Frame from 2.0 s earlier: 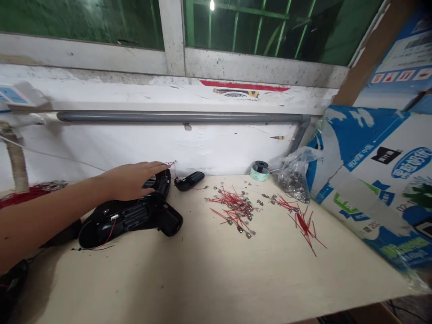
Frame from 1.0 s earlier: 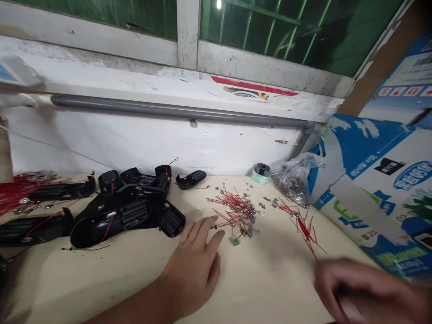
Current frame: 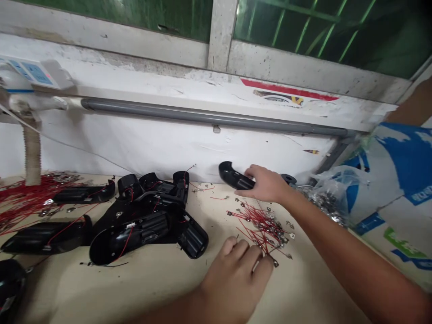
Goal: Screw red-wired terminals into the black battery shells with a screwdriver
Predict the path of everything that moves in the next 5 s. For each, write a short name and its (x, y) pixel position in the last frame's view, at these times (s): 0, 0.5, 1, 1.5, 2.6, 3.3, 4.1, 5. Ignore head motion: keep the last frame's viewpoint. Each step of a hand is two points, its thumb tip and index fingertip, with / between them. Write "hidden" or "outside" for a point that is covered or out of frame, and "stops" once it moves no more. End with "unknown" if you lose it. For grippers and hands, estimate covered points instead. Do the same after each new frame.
black plastic battery shell: (236, 177) (262, 212) (261, 233) (257, 242) (256, 248) (255, 248) (254, 244) (254, 244)
red wire with metal terminal: hidden (270, 274) (255, 217) (264, 229) (258, 239) (259, 235) (261, 231) (256, 237)
left hand: (267, 271)/(268, 263) (252, 253)/(260, 252) (237, 214)/(243, 206) (237, 218)/(242, 221) (232, 232)/(235, 240) (236, 228)/(236, 236) (240, 225)/(241, 231) (234, 223)/(234, 228)
right hand: (238, 191)/(245, 181) (265, 222)/(268, 201) (256, 247)/(261, 216) (250, 258)/(255, 228) (249, 264)/(250, 232) (247, 265)/(249, 231) (247, 261)/(250, 226) (246, 262)/(248, 225)

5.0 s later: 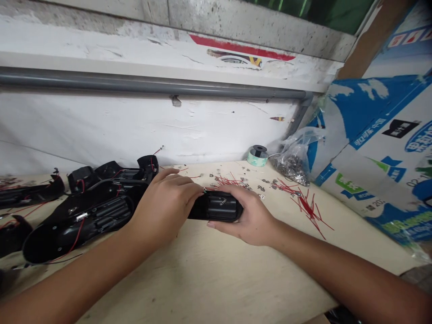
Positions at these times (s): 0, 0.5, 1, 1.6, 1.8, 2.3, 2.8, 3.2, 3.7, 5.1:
black plastic battery shell: (215, 206) (215, 208) (216, 204) (218, 239) (216, 227) (218, 225) (213, 234) (209, 236) (210, 238) (216, 241)
red wire with metal terminal: (221, 202) (223, 205) (225, 206) (236, 212) (230, 201) (222, 206) (218, 207) (219, 209) stops
small green screwdriver: hidden hidden hidden hidden hidden (243, 190) (235, 196) (233, 190) (226, 197) (226, 198)
left hand: (198, 192)/(201, 198) (199, 199)/(199, 206) (207, 200)/(211, 197) (220, 229)/(236, 222) (224, 221)/(238, 210) (221, 218)/(218, 188) (225, 203)/(221, 214) (223, 208)/(221, 216) (222, 207)/(225, 215) (223, 209)/(229, 214)
right hand: (211, 225)/(211, 191) (210, 226)/(212, 193) (212, 222)/(213, 192) (247, 252)/(218, 217) (237, 222)/(216, 186) (225, 197)/(220, 191) (218, 207)/(221, 204) (227, 188)/(226, 178) (219, 198)/(219, 199) (214, 198)/(218, 200)

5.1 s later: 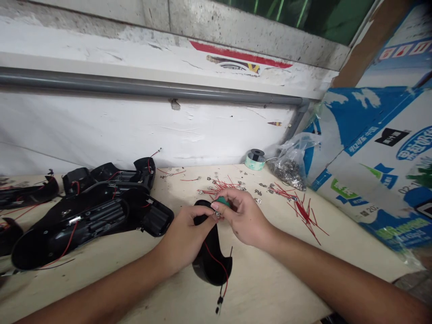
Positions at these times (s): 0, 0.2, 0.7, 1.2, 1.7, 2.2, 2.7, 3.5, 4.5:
black plastic battery shell: (211, 246) (211, 246) (209, 248) (210, 250) (210, 249) (211, 249) (212, 249) (208, 234) (214, 217)
red wire with metal terminal: (217, 215) (217, 216) (218, 215) (219, 216) (218, 217) (218, 218) (219, 218) (208, 205) (210, 206)
small green screwdriver: (223, 202) (224, 203) (229, 196) (227, 199) (225, 204) (224, 204) (225, 205) hidden hidden
left hand: (220, 213)/(225, 218) (219, 214)/(226, 220) (219, 214)/(222, 220) (220, 217)/(227, 217) (219, 217)/(226, 217) (220, 216)/(227, 218) (219, 216)/(225, 218) (212, 207)/(213, 210) (202, 194)/(200, 170)
right hand: (211, 203)/(215, 205) (211, 204)/(213, 205) (221, 187)/(224, 197) (219, 198)/(219, 204) (216, 203)/(217, 207) (215, 204)/(217, 207) (214, 206)/(217, 208) (216, 196)/(215, 203) (220, 209)/(231, 222)

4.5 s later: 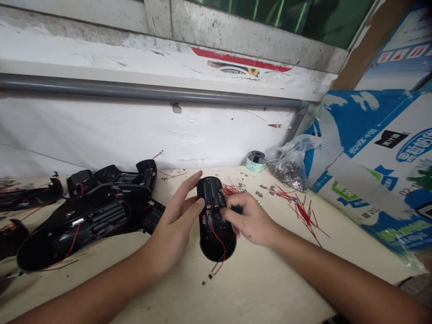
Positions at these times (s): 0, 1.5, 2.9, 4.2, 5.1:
black plastic battery shell: (215, 219) (217, 218) (217, 218) (214, 227) (221, 211)
red wire with metal terminal: (211, 208) (214, 208) (212, 209) (212, 215) (218, 202)
left hand: (203, 196)/(201, 173) (203, 209)/(213, 209) (207, 204)/(213, 209) (207, 211)/(211, 217) (210, 195)/(206, 182)
right hand: (221, 211)/(232, 224) (227, 211)/(235, 219) (225, 212)/(236, 220) (223, 219)/(236, 228) (229, 206)/(239, 217)

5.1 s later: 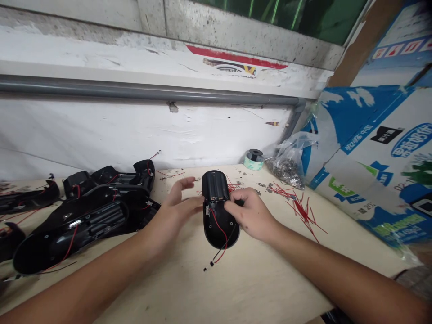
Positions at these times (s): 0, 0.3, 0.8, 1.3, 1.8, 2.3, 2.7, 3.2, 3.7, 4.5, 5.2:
black plastic battery shell: (219, 210) (214, 220) (210, 218) (212, 217) (212, 221) stops
red wire with metal terminal: (215, 201) (211, 210) stops
small green screwdriver: hidden hidden (223, 193) (221, 208) (218, 215) (218, 218) stops
left hand: (207, 194)/(203, 181) (210, 204)/(215, 199) (207, 203)/(210, 197) (208, 204)/(212, 197) (209, 207)/(213, 198) stops
right hand: (226, 205)/(237, 216) (220, 210)/(231, 220) (224, 190)/(225, 189) (216, 197)/(220, 200) (210, 207)/(213, 206) (210, 210)/(215, 209) (209, 211)/(213, 210) (208, 210)/(213, 210) (208, 207)/(213, 207) (207, 210)/(213, 210) (208, 211)/(215, 210)

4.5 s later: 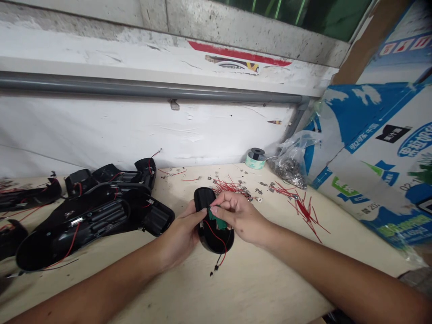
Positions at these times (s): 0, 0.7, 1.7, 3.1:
small green screwdriver: (218, 219) (220, 218) (230, 210) (225, 208)
right hand: (209, 209)/(214, 209) (209, 210)/(217, 209) (217, 215)/(215, 217) (212, 211)/(211, 216)

